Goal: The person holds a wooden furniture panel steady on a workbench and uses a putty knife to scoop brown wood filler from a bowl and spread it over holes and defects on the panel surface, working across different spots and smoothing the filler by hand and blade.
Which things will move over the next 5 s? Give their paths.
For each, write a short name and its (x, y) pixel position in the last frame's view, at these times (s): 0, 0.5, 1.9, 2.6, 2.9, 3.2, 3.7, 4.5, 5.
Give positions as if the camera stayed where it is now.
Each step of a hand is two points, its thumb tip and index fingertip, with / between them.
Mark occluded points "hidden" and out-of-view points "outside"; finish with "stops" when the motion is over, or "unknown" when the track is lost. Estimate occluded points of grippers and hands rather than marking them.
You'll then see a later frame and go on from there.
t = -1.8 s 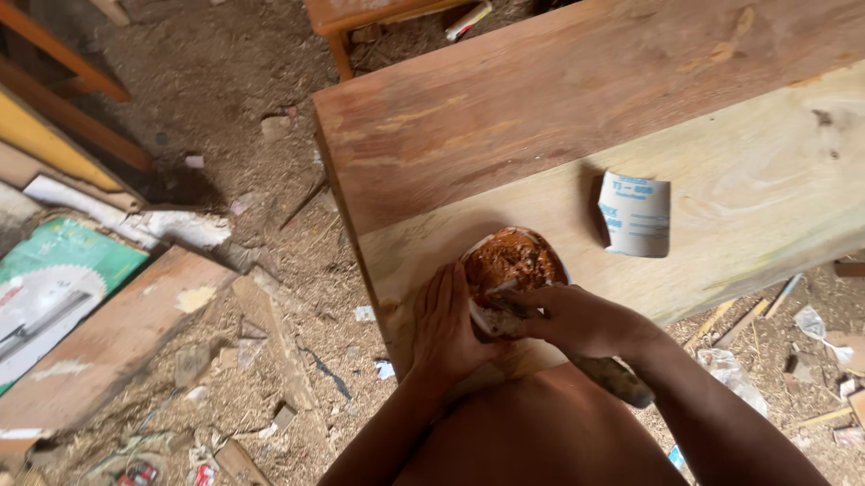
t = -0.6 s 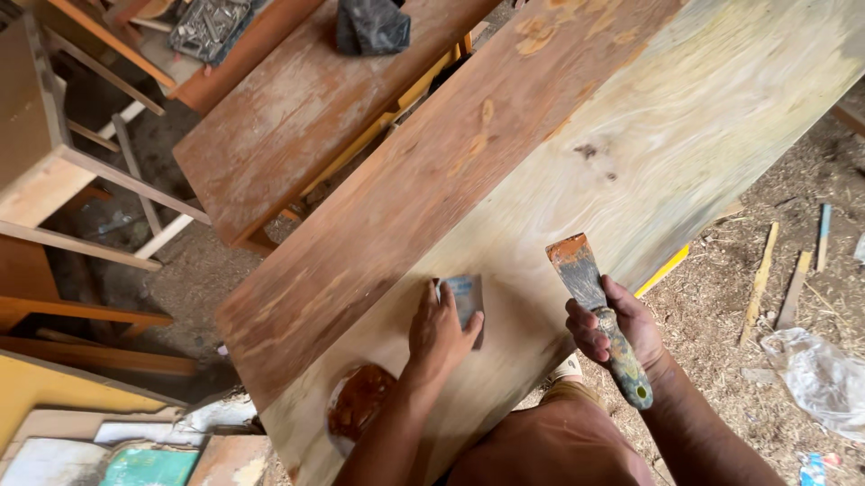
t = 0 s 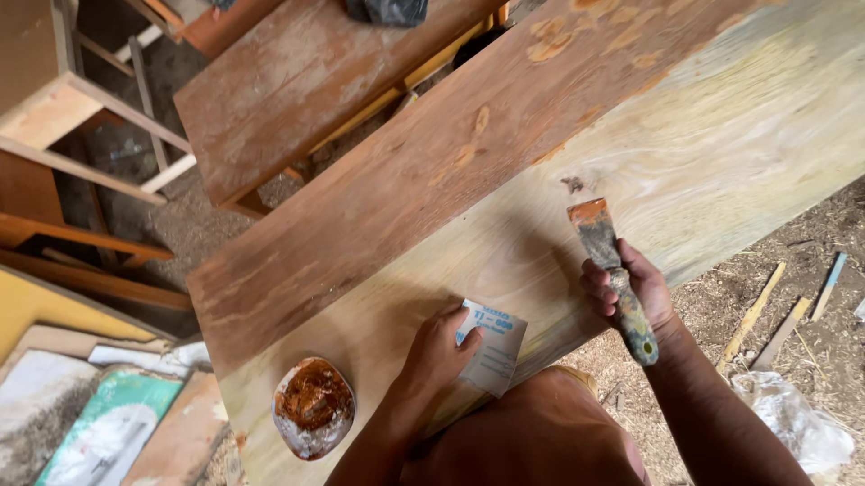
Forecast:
putty knife: (616, 279) (605, 253) (604, 233) (557, 126) (549, 119) (551, 115) (548, 132) (562, 132) (557, 122)
sandpaper piece with blue print: (492, 346) (474, 341) (454, 324) stops
left hand: (479, 329)/(468, 316) (456, 331)/(459, 311) (550, 294)/(515, 239) (566, 302)/(529, 240) (569, 304)/(528, 243) (570, 305)/(530, 243) (568, 306)/(530, 242) (575, 297)/(537, 239) (573, 298)/(534, 239)
right hand: (625, 240)/(595, 250) (616, 215)/(588, 223) (612, 190)/(580, 206) (559, 135)/(551, 120) (558, 132)/(542, 117) (562, 129)/(546, 113) (566, 142)/(546, 130) (573, 140)/(557, 130) (573, 137)/(549, 122)

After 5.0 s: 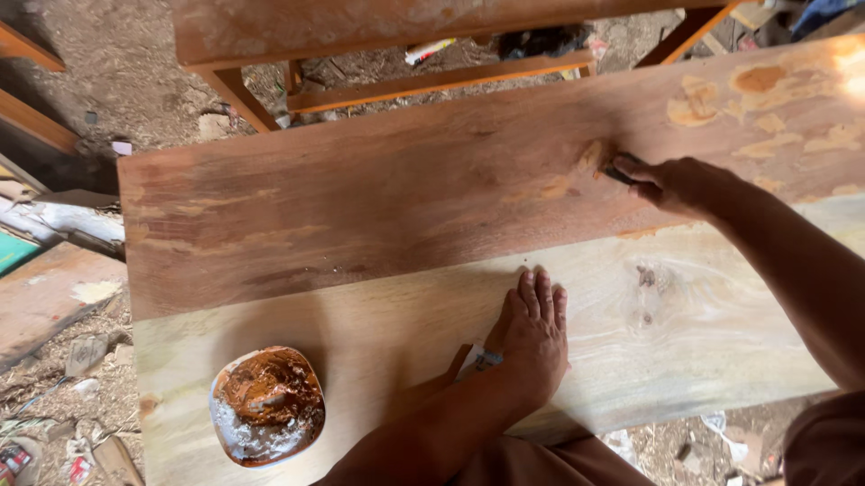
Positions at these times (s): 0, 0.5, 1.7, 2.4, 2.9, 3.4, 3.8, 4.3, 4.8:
putty knife: (624, 170) (664, 192) (627, 357) (632, 356) (637, 365) stops
left hand: (567, 360)/(556, 285) (563, 343)/(559, 284) (571, 362)/(561, 276) (492, 215)/(473, 172) (499, 187)/(490, 137) (479, 173)/(487, 137) (480, 179)/(488, 141) (488, 186)/(495, 147) (476, 180)/(481, 150)
right hand: (633, 195)/(615, 163) (622, 168)/(620, 154) (658, 320)/(616, 318) (669, 323)/(627, 348) (672, 332)/(633, 357) (675, 339)/(636, 366) stops

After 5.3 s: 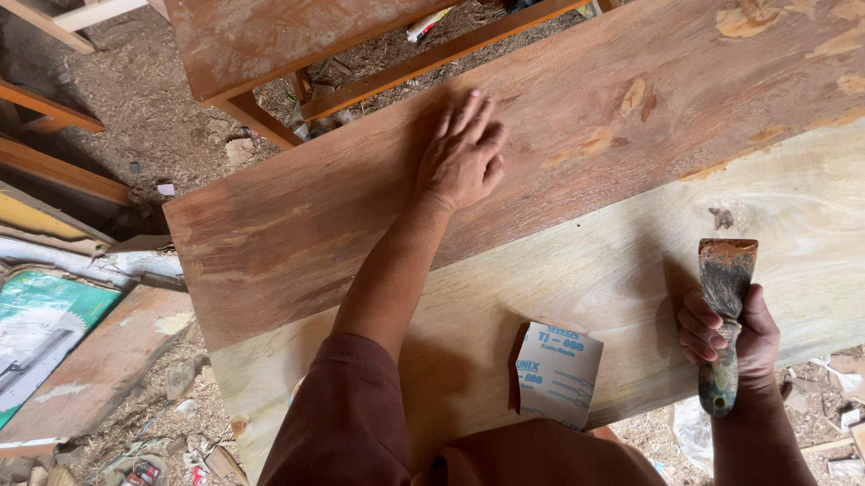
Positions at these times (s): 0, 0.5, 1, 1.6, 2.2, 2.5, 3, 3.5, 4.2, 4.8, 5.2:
putty knife: (724, 325) (724, 324) (635, 242) (609, 226) (623, 222) (638, 206) (634, 216) (633, 218) (554, 262) (569, 260) (575, 258)
left hand: (503, 156)/(505, 129) (516, 173)/(530, 142) (382, 120)/(357, 94) (391, 126)/(371, 122) (396, 127)/(377, 125) (395, 126)/(380, 128) (395, 126)/(381, 130) (394, 123)/(382, 128) stops
right hand: (767, 287)/(720, 323) (764, 283)/(716, 321) (601, 211)/(599, 180) (567, 202)/(566, 175) (575, 201)/(571, 175) (586, 178)/(584, 158) (589, 193)/(587, 165) (578, 190)/(578, 176) (518, 233)/(522, 196) (531, 230)/(534, 193) (536, 226)/(538, 197)

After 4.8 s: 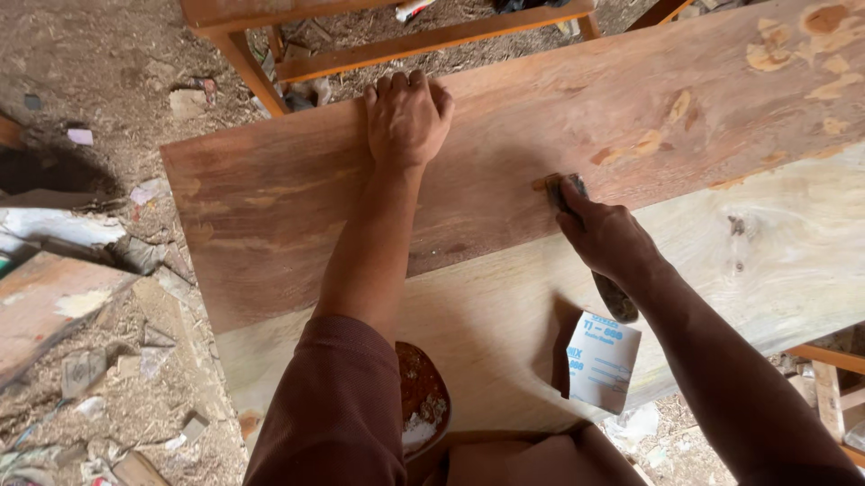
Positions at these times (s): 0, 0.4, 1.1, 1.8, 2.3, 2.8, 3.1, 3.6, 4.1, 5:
putty knife: (595, 250) (601, 248) (615, 240) (578, 261) (583, 261) (555, 258) (546, 262) (573, 260) (580, 240) (565, 274)
left hand: (439, 88)/(417, 86) (436, 90)/(416, 88) (437, 90)/(415, 88) (442, 88)/(419, 89) (446, 88)/(424, 88) (445, 89)/(422, 86) (444, 88)/(423, 87) (441, 88)/(421, 89) (443, 88)/(421, 86) (357, 106)/(325, 95)
right hand: (561, 218)/(563, 181) (568, 214)/(567, 186) (584, 208)/(582, 179) (543, 220)/(547, 208) (534, 221)/(531, 193) (527, 228)/(527, 189) (517, 230)/(517, 191) (536, 225)/(535, 184) (548, 201)/(548, 177) (517, 237)/(515, 208)

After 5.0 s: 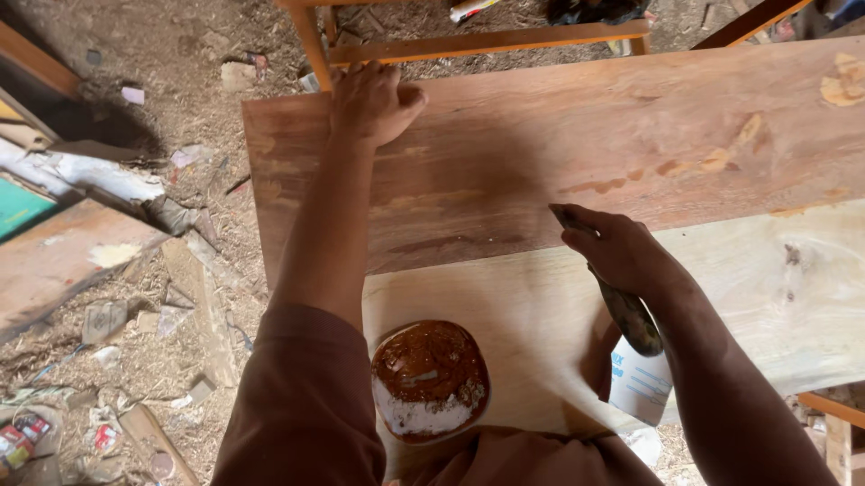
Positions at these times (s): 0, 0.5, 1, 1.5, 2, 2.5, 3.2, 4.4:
putty knife: (611, 281) (587, 281) (558, 277) (542, 282) (610, 195) (705, 207) (609, 254) (539, 267)
right hand: (568, 238)/(566, 210) (551, 242)/(555, 205) (534, 244)/(540, 204) (516, 249)/(523, 212) (546, 215)/(527, 194) (619, 215)/(603, 193) (561, 214)/(561, 185) (519, 231)/(528, 191)

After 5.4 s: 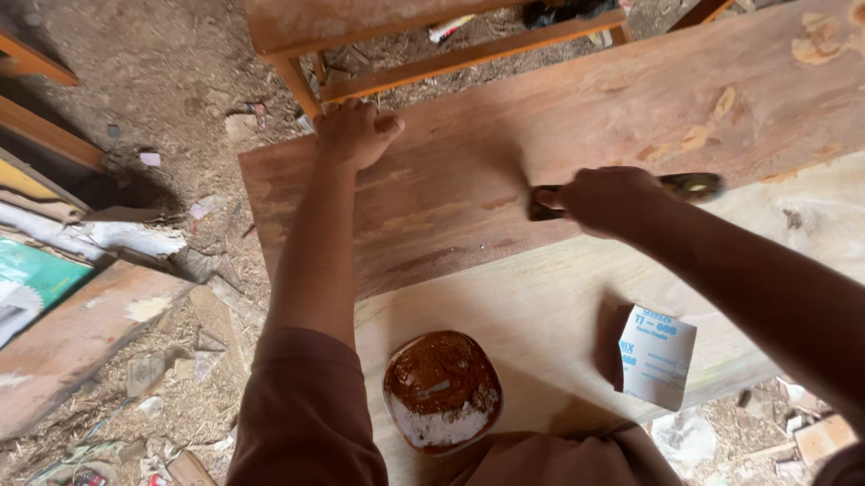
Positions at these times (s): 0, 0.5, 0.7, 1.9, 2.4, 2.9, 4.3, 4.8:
putty knife: (624, 193) (658, 170) (689, 183) (754, 332) (741, 317) (724, 327) (808, 263) (757, 207)
left hand: (407, 116)/(376, 108) (402, 117)/(373, 109) (402, 116)/(373, 112) (426, 16)/outside (572, 129)/(564, 95) (548, 121)/(523, 85) (450, 116)/(428, 77) (451, 119)/(430, 78)
right hand: (570, 212)/(538, 202) (595, 195)/(578, 192) (619, 199)/(600, 185) (800, 311)/(763, 300) (785, 294)/(748, 281) (768, 297)/(716, 307) (837, 223)/(798, 220) (745, 223)/(753, 186)

